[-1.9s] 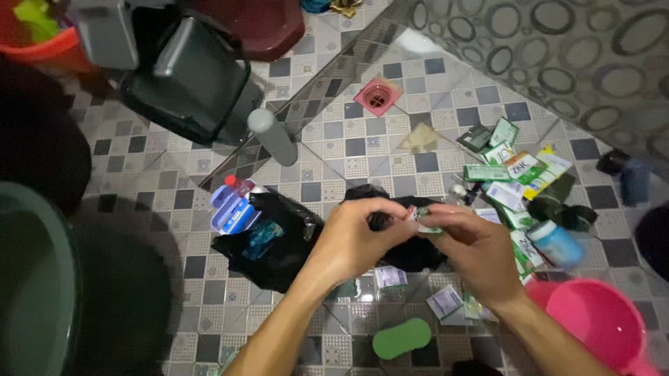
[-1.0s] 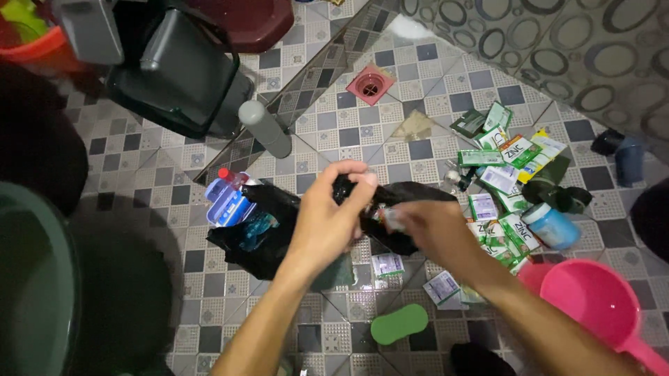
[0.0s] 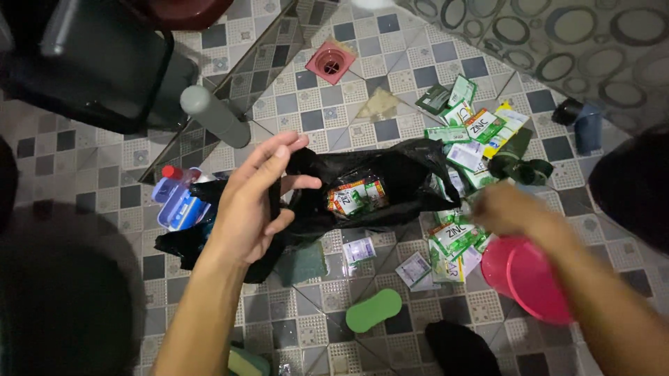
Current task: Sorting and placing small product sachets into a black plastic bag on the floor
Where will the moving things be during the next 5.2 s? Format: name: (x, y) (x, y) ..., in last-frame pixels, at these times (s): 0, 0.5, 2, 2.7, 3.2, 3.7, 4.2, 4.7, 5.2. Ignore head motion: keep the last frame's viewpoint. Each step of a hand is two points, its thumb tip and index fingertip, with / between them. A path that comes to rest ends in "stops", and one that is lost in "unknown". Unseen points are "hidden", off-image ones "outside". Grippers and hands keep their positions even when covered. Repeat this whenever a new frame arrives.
black plastic bag for sachets: (382, 188) (388, 186) (376, 198) (373, 192) (377, 189) (371, 194) (373, 197) (375, 197) (368, 194)
green Zinc sachet: (358, 196) (355, 201) (347, 207) hidden hidden hidden hidden hidden hidden
green Zinc sachet: hidden hidden (528, 255) (358, 203) hidden hidden hidden hidden hidden
green Zinc sachet: (455, 234) (455, 234) (455, 234) (455, 234) (455, 234) (455, 234) (495, 204) hidden hidden
left hand: (278, 151)/(296, 136) (304, 158)/(313, 141) (319, 162)/(333, 146) (333, 183)/(352, 166) (319, 171)/(340, 153) (316, 169)/(336, 153) (320, 167)/(342, 152) (320, 169)/(342, 154) (313, 165)/(335, 152)
right hand: (471, 219)/(484, 217) (480, 201)/(492, 195) (529, 254)/(539, 255) (401, 208)/(389, 174) (484, 231)/(491, 217) (481, 227)/(479, 216) (525, 206)/(534, 194) (520, 258)/(517, 257) (522, 262)/(514, 248)

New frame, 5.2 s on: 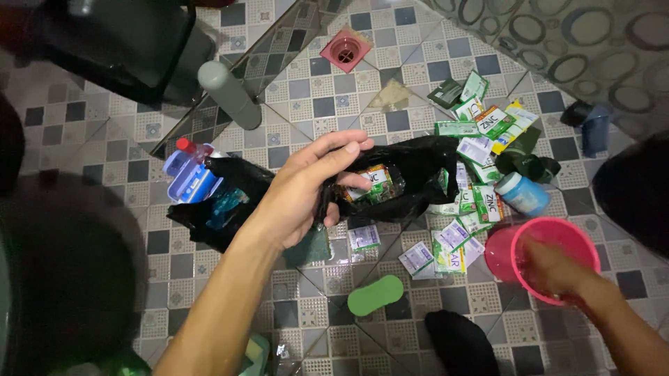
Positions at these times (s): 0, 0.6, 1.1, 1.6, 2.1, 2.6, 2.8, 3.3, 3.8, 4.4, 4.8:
black plastic bag for sachets: (397, 180) (394, 181) (377, 180) (391, 179) (396, 183) (395, 185) (395, 186) (390, 184) (402, 179) (363, 176) (405, 186)
green and yellow Clear sachet: (451, 258) (451, 258) (451, 258) (451, 258) (451, 258) (451, 258) (451, 258) (451, 258) (437, 226) (433, 213) (421, 238)
small white and purple sachet: (416, 258) (416, 258) (416, 258) (416, 258) (416, 258) (416, 258) (416, 253) (349, 266) stops
left hand: (349, 146)/(366, 137) (350, 150)/(367, 144) (350, 151)/(367, 141) (348, 149)/(365, 141) (349, 144)/(367, 134) (351, 147)/(367, 136) (348, 148)/(365, 137) (349, 148)/(365, 138) (391, 174)/(394, 165) (432, 201)/(417, 169) (388, 158)/(383, 134)
right hand: (523, 268)/(516, 254) (535, 202)/(541, 182) (397, 182)/(403, 157) (379, 253)/(369, 233) (448, 243)/(434, 229) (424, 266)/(394, 244) (425, 256)/(421, 243) (426, 281)/(403, 257) (450, 248)/(439, 237) (455, 232)/(461, 218) (437, 264)/(430, 246)

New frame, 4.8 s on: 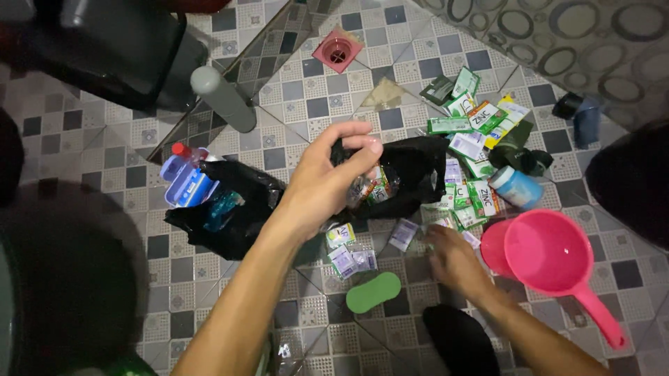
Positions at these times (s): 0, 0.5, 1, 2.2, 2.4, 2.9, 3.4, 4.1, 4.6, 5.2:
green Zinc sachet: (467, 216) (467, 216) hidden hidden hidden (495, 184) hidden hidden hidden hidden
green Zinc sachet: (484, 197) (484, 197) (484, 197) (484, 197) (484, 197) (484, 197) (484, 197) (516, 193) (491, 189) (442, 180)
green and yellow Clear sachet: (411, 230) (400, 258) stops
left hand: (377, 150)/(372, 126) (377, 148)/(374, 133) (389, 153)/(390, 141) (374, 175)/(377, 169) (366, 163)/(371, 159) (373, 156)/(381, 152) (363, 158)/(372, 150) (366, 152)/(373, 145) (372, 154)/(378, 148) (383, 154)/(389, 149)
right hand: (433, 256)/(426, 238) (430, 244)/(430, 221) (468, 222)/(460, 206) (527, 247)/(525, 247) (521, 243)/(521, 237) (510, 179)/(518, 159) (444, 151)/(444, 138) (516, 195)/(540, 187) (519, 247)/(521, 245) (444, 192)/(438, 167)

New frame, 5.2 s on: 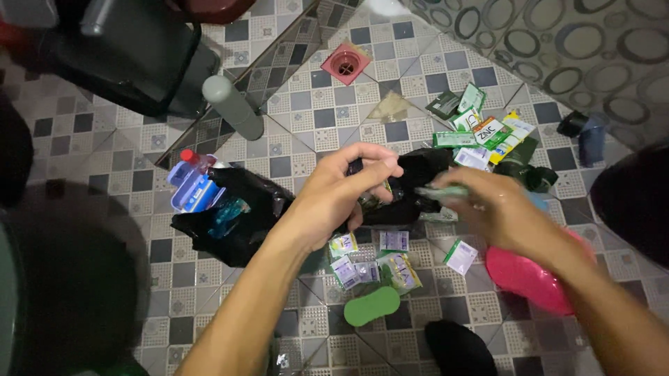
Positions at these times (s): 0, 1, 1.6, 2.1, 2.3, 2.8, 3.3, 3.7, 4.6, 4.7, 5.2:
black plastic bag for sachets: (402, 190) (399, 179) (400, 184) (384, 190) (379, 189) (376, 187) (381, 189) (372, 190) stops
green Zinc sachet: hidden (438, 203) (460, 196) (476, 190) (483, 188) (464, 182) (429, 171) hidden hidden hidden hidden
green Zinc sachet: hidden hidden hidden (426, 202) (426, 202) (426, 202) (426, 202) hidden hidden hidden (479, 206)
left hand: (386, 167)/(392, 161) (362, 149)/(370, 150) (367, 156)/(374, 155) (345, 160)/(332, 131) (344, 154)/(345, 132) (345, 151)/(352, 141) (375, 173)/(375, 154) (344, 163)/(344, 145) (334, 159)/(337, 146) (341, 163)/(342, 149) (345, 161)/(348, 150)
right hand: (446, 205)/(440, 180) (512, 230)/(513, 198) (454, 204)/(445, 193) (425, 233)/(415, 223) (480, 189)/(490, 185) (458, 202)/(474, 218) (428, 168)/(435, 155) (418, 179)/(419, 176) (482, 206)/(476, 197) (478, 214)/(478, 210) (481, 215)/(477, 200)

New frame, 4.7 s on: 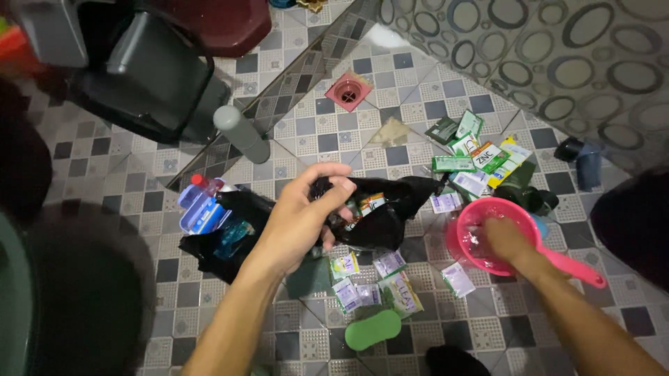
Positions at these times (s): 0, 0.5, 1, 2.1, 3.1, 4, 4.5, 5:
black plastic bag for sachets: (378, 214) (377, 211) (398, 197) (407, 191) (384, 203) (395, 183) (388, 192) (388, 200)
green Zinc sachet: (454, 163) (454, 163) (454, 163) (486, 221) (442, 183) hidden hidden hidden
double Zinc sachet strip: (489, 158) (489, 158) (489, 158) (489, 158) (489, 158) (490, 157) (518, 183) (479, 236)
left hand: (348, 186)/(350, 172) (352, 184)/(355, 173) (371, 183)/(378, 175) (367, 183)/(368, 171) (345, 187)/(355, 179) (342, 179)/(351, 168) (341, 181)/(350, 172) (346, 187)/(354, 177)
right hand: (485, 234)/(485, 230) (487, 236)/(482, 221) (360, 224)/(350, 208) (485, 234)/(476, 216) (444, 191)/(439, 181) (486, 168)/(506, 142) (518, 177)/(525, 161) (484, 235)/(475, 217)

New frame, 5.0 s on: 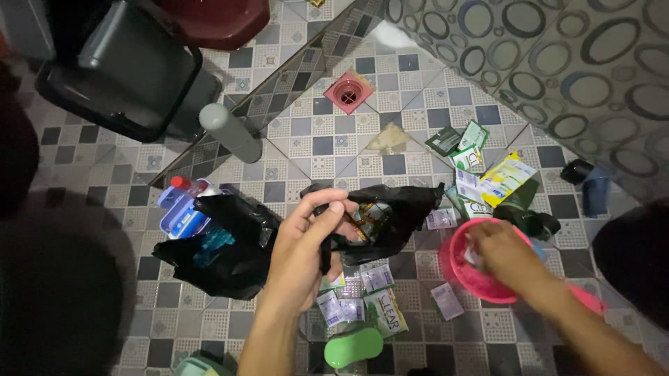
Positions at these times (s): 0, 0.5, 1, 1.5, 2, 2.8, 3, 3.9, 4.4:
black plastic bag for sachets: (378, 222) (379, 220) (380, 220) (390, 208) (372, 225) (370, 230) (384, 217) (378, 211) (378, 220)
double Zinc sachet strip: (474, 254) (471, 277) (488, 263) (417, 246) (355, 231) (349, 216) (352, 206) (343, 205) hidden
green Zinc sachet: (474, 136) (474, 136) (474, 136) (474, 136) (474, 136) (474, 136) (477, 141) (494, 165) hidden
left hand: (334, 208)/(344, 196) (330, 208)/(341, 197) (327, 207)/(338, 196) (326, 208)/(339, 197) (305, 218)/(321, 206) (287, 215)/(299, 196) (296, 216)/(308, 200) (309, 218)/(322, 204) (310, 223)/(323, 209)
right hand: (479, 253)/(470, 234) (466, 261)/(473, 258) (483, 251)/(475, 235) (346, 228)/(340, 220) (373, 232)/(370, 226) (406, 264)/(388, 238) (458, 118)/(458, 116) (530, 149)/(532, 155) (470, 267)/(468, 264)

